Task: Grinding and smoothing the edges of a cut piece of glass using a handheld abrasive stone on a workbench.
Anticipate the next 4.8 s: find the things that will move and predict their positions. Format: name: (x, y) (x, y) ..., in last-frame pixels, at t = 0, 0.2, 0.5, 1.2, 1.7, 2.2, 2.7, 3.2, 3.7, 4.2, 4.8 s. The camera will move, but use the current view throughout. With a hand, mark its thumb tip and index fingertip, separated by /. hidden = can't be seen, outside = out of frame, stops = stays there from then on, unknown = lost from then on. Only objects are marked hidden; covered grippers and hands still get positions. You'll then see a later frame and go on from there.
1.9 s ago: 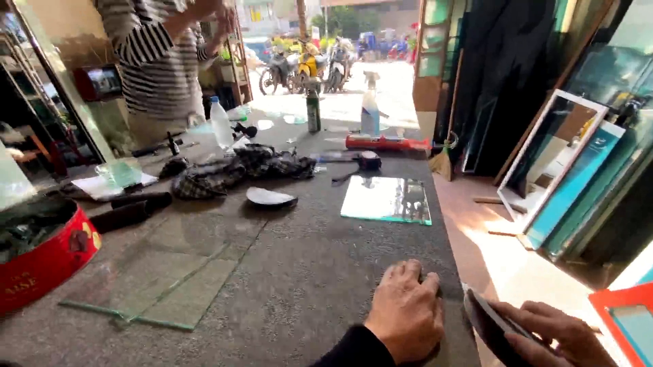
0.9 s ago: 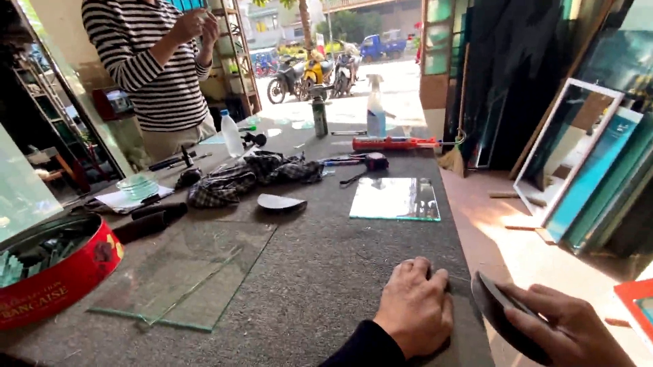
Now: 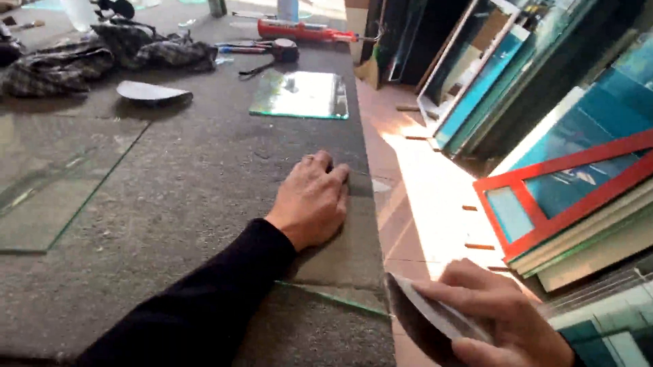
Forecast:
half-round grey abrasive stone: (431, 319) (409, 256) (405, 189) (422, 294) (400, 212) (403, 210) (443, 262) (421, 270) (425, 263) (416, 265) (446, 268)
clear glass piece with a wavy edge: (339, 240) (340, 241) (334, 238) (342, 241) (341, 242) (341, 244) (339, 245) (353, 245) (346, 240) (338, 236) (332, 242)
left hand: (346, 185)/(342, 181) (347, 186)/(343, 177) (348, 192)/(342, 185) (350, 182)/(341, 185) (346, 189)/(344, 180) (348, 187)/(345, 181) (355, 204)/(339, 155) (360, 230)/(295, 232) (363, 216)/(300, 225) (359, 215)/(295, 205) (334, 167)/(325, 191)
right hand: (457, 345)/(412, 286) (421, 261)/(402, 226) (409, 178)/(396, 160) (433, 313)/(412, 260) (400, 210)/(390, 185) (408, 211)/(391, 184) (460, 251)/(432, 222) (440, 252)/(415, 252) (445, 252)/(422, 238) (437, 255)/(405, 248) (472, 259)/(431, 248)

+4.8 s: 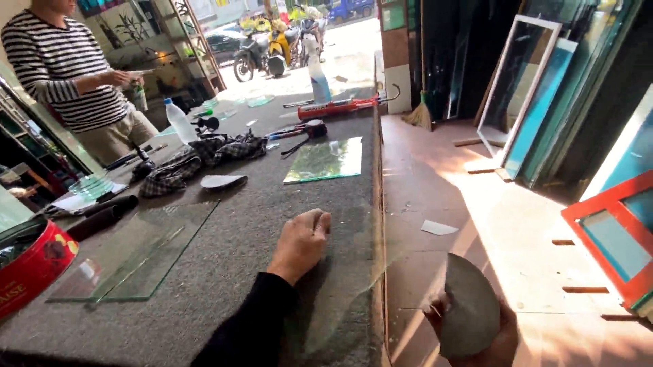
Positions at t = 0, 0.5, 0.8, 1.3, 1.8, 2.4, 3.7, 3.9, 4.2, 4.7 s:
half-round grey abrasive stone: (469, 306) (452, 314) (416, 346) (401, 307) (413, 250) (405, 306) (424, 247) (430, 312) (440, 344) (474, 352)
clear glass piece with a wavy edge: (332, 280) (346, 278) (348, 281) (347, 285) (353, 276) (353, 279) (350, 276) (348, 281) (347, 289) (329, 280)
left hand: (327, 216)/(322, 237) (367, 235)/(358, 211) (374, 248)/(375, 213) (369, 249)/(382, 214) (376, 252)/(387, 247) (375, 250)/(382, 250) (373, 253)/(379, 256) (378, 256)/(385, 252) (383, 263)/(379, 257) (360, 247)/(338, 255)
right hand: (496, 294)/(451, 285) (467, 319)/(456, 278) outside/(416, 307) (398, 313)/(394, 271) (410, 243)/(416, 226) (401, 315)/(399, 271) (433, 230)/(425, 216) (449, 320)/(442, 283) (457, 338)/(429, 339) (497, 336)/(477, 328)

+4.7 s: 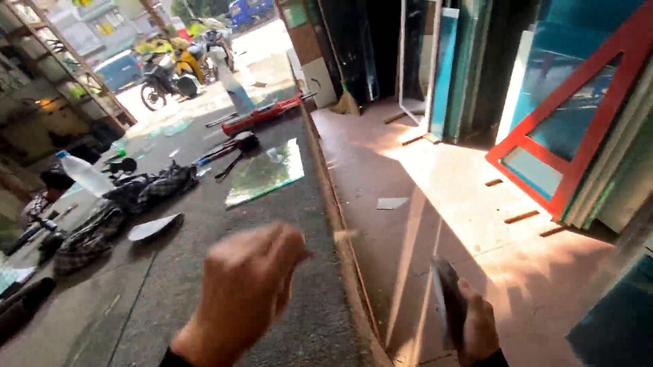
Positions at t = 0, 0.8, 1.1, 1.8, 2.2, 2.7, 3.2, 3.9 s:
half-round grey abrasive stone: (449, 304) (384, 350) (348, 246) (363, 320) (365, 285) (358, 314) (367, 322) (372, 233)
clear glass piece with a wavy edge: (291, 291) (306, 305) (306, 303) (304, 299) (302, 303) (306, 298) (302, 299) (314, 304)
left hand: (312, 246)/(293, 261) (321, 253)/(303, 212) (318, 259)/(308, 248) (318, 256)/(314, 247) (314, 255)/(309, 242) (317, 253)/(312, 240) (314, 252)/(312, 243) (325, 259)/(319, 247)
right hand: (463, 282)/(445, 281) (406, 352)/(371, 316) (341, 245)/(337, 222) (364, 317)/(341, 296) (368, 286)/(352, 250) (371, 329)/(362, 286) (377, 327)/(347, 295) (367, 220)/(365, 208)

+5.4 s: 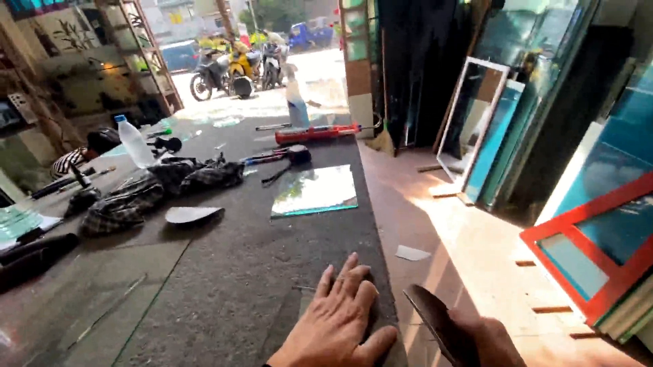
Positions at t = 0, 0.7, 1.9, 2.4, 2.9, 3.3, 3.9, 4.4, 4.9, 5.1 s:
half-round grey abrasive stone: (439, 324) (431, 315) (421, 312) (441, 342) outside outside outside (459, 351) (454, 303) (459, 327)
clear glass piece with a wavy edge: (342, 331) (346, 364) (346, 363) (347, 360) outside outside (346, 330) (343, 333) stops
left hand: (395, 336)/(372, 307) (392, 332)/(372, 307) (393, 339)/(367, 314) (395, 339)/(366, 317) (399, 344)/(359, 321) (401, 337)/(345, 311) (361, 281)/(327, 263) (392, 276)/(375, 265) (390, 278)/(377, 266) (390, 279)/(376, 270)
right hand: (444, 308)/(457, 339) (432, 275)/(421, 303) (444, 288)/(414, 306) (457, 327)/(448, 356) outside outside/(504, 363) outside/(517, 366) (477, 356)/(465, 307) (476, 293)/(449, 296) (484, 324)/(450, 338)

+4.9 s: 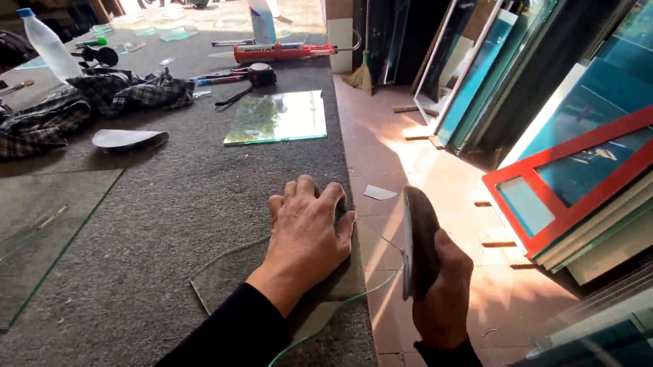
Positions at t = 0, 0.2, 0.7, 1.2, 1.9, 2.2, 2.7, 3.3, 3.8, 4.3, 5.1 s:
half-round grey abrasive stone: (418, 243) (421, 266) (415, 254) (417, 242) (421, 239) (416, 234) (422, 262) (420, 295) (454, 301) (453, 297) (446, 300)
clear glass piece with a wavy edge: (296, 273) (298, 274) (295, 276) (292, 277) (299, 278) (294, 275) (298, 277) (290, 273) (311, 279) (305, 277) (323, 268)
left hand: (353, 216)/(340, 203) (353, 216)/(339, 207) (352, 215)/(338, 208) (352, 216)/(339, 204) (356, 220)/(342, 207) (353, 215)/(337, 203) (352, 215)/(336, 200) (354, 218)/(317, 203) (349, 264)/(262, 228) (287, 227)/(271, 251) (322, 240)/(270, 230)
right hand: (442, 232)/(413, 235) (447, 263)/(410, 276) (435, 240)/(412, 207) (445, 228)/(412, 193) (441, 226)/(408, 190) (440, 222)/(412, 194) (443, 253)/(407, 248) (439, 294)/(416, 277) (472, 277)/(454, 276) (469, 273)/(451, 275) (464, 285)/(451, 268)

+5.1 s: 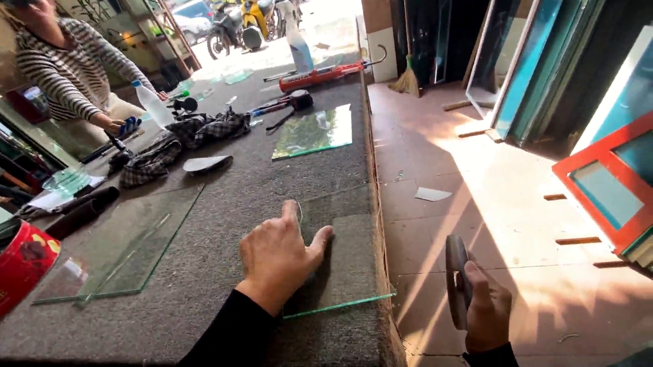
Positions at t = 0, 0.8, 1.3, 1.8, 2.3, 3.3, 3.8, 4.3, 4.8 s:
half-round grey abrasive stone: (458, 281) (415, 270) (396, 295) (387, 265) (435, 300) (377, 282) (382, 273) (395, 235) (398, 210)
clear glass piece with a wavy edge: (335, 250) (344, 254) (350, 260) (342, 258) (347, 256) (346, 259) (347, 273) (346, 257) (348, 254)
left hand: (331, 227)/(293, 222) (351, 207)/(344, 204) (348, 208)/(340, 204) (344, 208)/(339, 206) (348, 210)/(341, 206) (343, 212)/(338, 208) (344, 212)/(343, 208) (348, 211)/(347, 199) (349, 208)/(347, 196)
right hand: (472, 266)/(465, 253) (421, 299)/(430, 259) (402, 276)/(396, 226) (397, 265)/(377, 233) (474, 333)/(446, 292) (390, 288)/(367, 262) (388, 273)/(366, 253) (392, 231)/(370, 213) (393, 205)/(373, 186)

